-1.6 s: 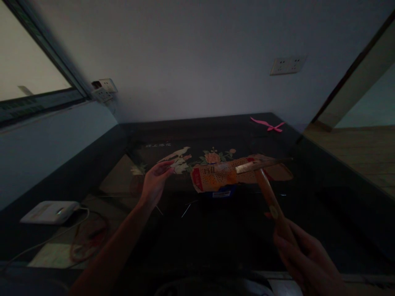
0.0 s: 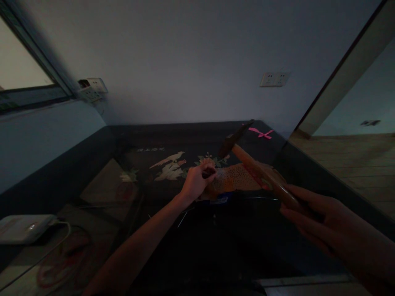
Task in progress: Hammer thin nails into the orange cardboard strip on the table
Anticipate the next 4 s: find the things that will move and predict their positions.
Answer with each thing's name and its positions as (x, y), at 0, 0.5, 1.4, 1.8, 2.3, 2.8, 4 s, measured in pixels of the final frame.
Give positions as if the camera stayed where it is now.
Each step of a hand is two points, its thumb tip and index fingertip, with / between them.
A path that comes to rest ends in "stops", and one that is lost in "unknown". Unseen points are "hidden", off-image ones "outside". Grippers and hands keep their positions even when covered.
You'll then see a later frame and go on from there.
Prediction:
wooden-handled hammer: (259, 173) (251, 181) (249, 189) (248, 190) (257, 187) (260, 194) (260, 198)
left hand: (215, 175)/(216, 174) (215, 176)/(216, 174) (215, 177)/(217, 172) (214, 178)/(216, 169) (208, 179)/(209, 165) (204, 178)/(205, 178) (205, 177)/(207, 179)
right hand: (274, 209)/(263, 191) (265, 213)/(254, 196) (265, 218)/(254, 205) (264, 218)/(251, 202) (271, 219)/(259, 198) (276, 227)/(266, 210) (272, 229)/(265, 211)

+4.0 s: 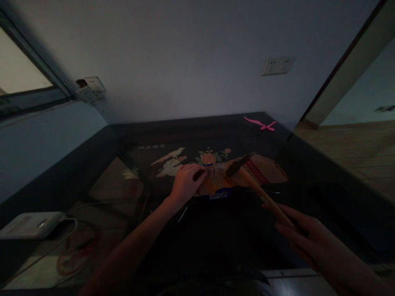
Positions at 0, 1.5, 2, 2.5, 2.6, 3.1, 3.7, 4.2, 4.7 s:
wooden-handled hammer: (260, 192) (259, 191) (263, 189) (268, 188) (265, 185) (261, 188) (260, 187) (257, 177) (253, 182)
thin metal nail: hidden hidden (153, 218) (157, 190) (163, 179) (215, 164) (218, 168) (218, 169) hidden
left hand: (204, 173)/(206, 174) (204, 173)/(205, 167) (149, 220)/(155, 218) (152, 195)/(157, 193) (160, 184)/(163, 182) (215, 162)/(214, 161) (216, 168)/(217, 166) stops

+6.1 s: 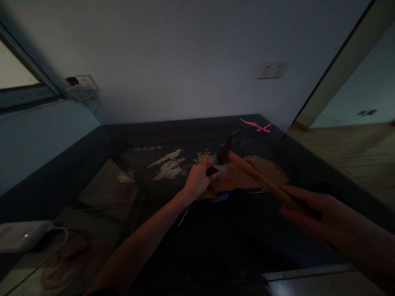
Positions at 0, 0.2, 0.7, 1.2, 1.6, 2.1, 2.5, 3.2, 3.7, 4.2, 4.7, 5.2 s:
wooden-handled hammer: hidden (254, 182) (255, 180) (254, 182) (259, 184) (260, 189) (259, 189) (267, 187) (269, 186) (268, 186) (266, 190) (266, 187)
thin metal nail: (192, 208) (192, 208) (192, 208) (192, 208) (192, 208) (192, 208) (192, 208) (192, 208) (192, 204) (200, 206) (222, 169) (222, 172)
left hand: (217, 173)/(219, 172) (217, 174)/(219, 172) (217, 173)/(218, 169) (217, 173)/(217, 166) (218, 175)/(219, 167) (214, 174)/(217, 173) (215, 174)/(217, 173) (183, 194)/(183, 193) (190, 203)/(192, 204) (194, 206)/(199, 207) (221, 167)/(220, 167) (220, 171)/(220, 169)

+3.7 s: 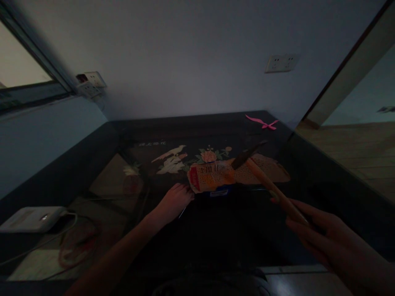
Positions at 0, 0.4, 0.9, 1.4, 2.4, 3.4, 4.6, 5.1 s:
wooden-handled hammer: (269, 183) (268, 183) (266, 187) (266, 184) (256, 180) (268, 178) (271, 182) (267, 182)
thin metal nail: (193, 198) (197, 199) (222, 165) (222, 168) (222, 170) (221, 168) stops
thin metal nail: (182, 212) (182, 212) (182, 212) (182, 212) (182, 212) (182, 212) (182, 208) (169, 183)
left hand: (191, 197)/(192, 198) (192, 199)/(197, 200) (221, 163)/(220, 162) (220, 167)/(221, 165) (220, 169)/(222, 165) (215, 162)/(214, 150) (172, 208)/(176, 208) (166, 182)/(161, 181)
right hand: (283, 220)/(273, 201) (279, 218)/(271, 200) (275, 219)/(268, 202) (276, 216)/(268, 199) (270, 210)/(260, 194) (280, 214)/(272, 193) (283, 217)/(274, 199) (279, 219)/(270, 200)

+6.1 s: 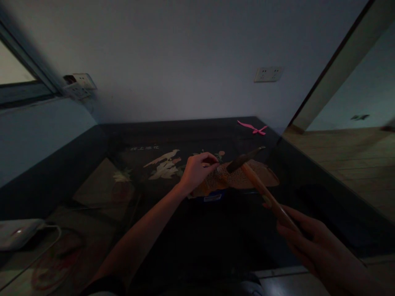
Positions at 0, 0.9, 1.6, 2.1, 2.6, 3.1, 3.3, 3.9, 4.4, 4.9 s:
wooden-handled hammer: (260, 187) (259, 176) (256, 175) (251, 180) (253, 178) (256, 180) (250, 184) (255, 180) (260, 180) (262, 183)
left hand: (218, 165)/(218, 164) (217, 171)/(217, 169) (217, 172)/(217, 170) (217, 172)/(217, 171) (216, 172)/(217, 170) (216, 172)/(217, 170) (215, 173)/(217, 169) (216, 172)/(217, 170) (216, 173)/(217, 170) (194, 166)/(197, 168)
right hand: (273, 222)/(266, 207) (273, 212)/(264, 194) (267, 208)/(258, 190) (266, 213)/(257, 195) (266, 212)/(256, 195) (267, 213)/(258, 195) (265, 214)/(256, 195) (266, 212)/(257, 193) (277, 214)/(266, 196) (277, 217)/(265, 202)

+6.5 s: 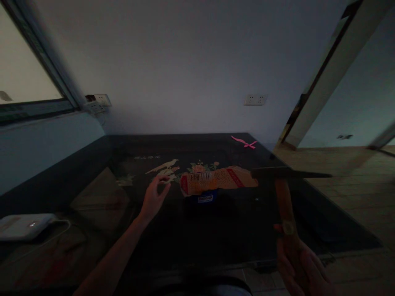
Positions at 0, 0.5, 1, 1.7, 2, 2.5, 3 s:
wooden-handled hammer: (286, 210) (310, 205) (272, 182) (273, 207) (255, 209) (239, 197) (234, 191)
orange cardboard strip with blue box base: (215, 179) (215, 179) (216, 179) (217, 167) (230, 160) (240, 155) (239, 156)
left hand: (169, 183)/(169, 179) (190, 202)/(186, 183) (196, 201)/(193, 184) (200, 185)/(196, 170) (215, 176)/(212, 164) (224, 171)/(220, 159) (222, 172)/(218, 159)
right hand: (293, 240)/(273, 228) (310, 229)/(309, 213) (275, 197)/(272, 189) (284, 222)/(283, 214) (267, 219)/(263, 213) (248, 200)/(247, 196) (242, 194)/(239, 189)

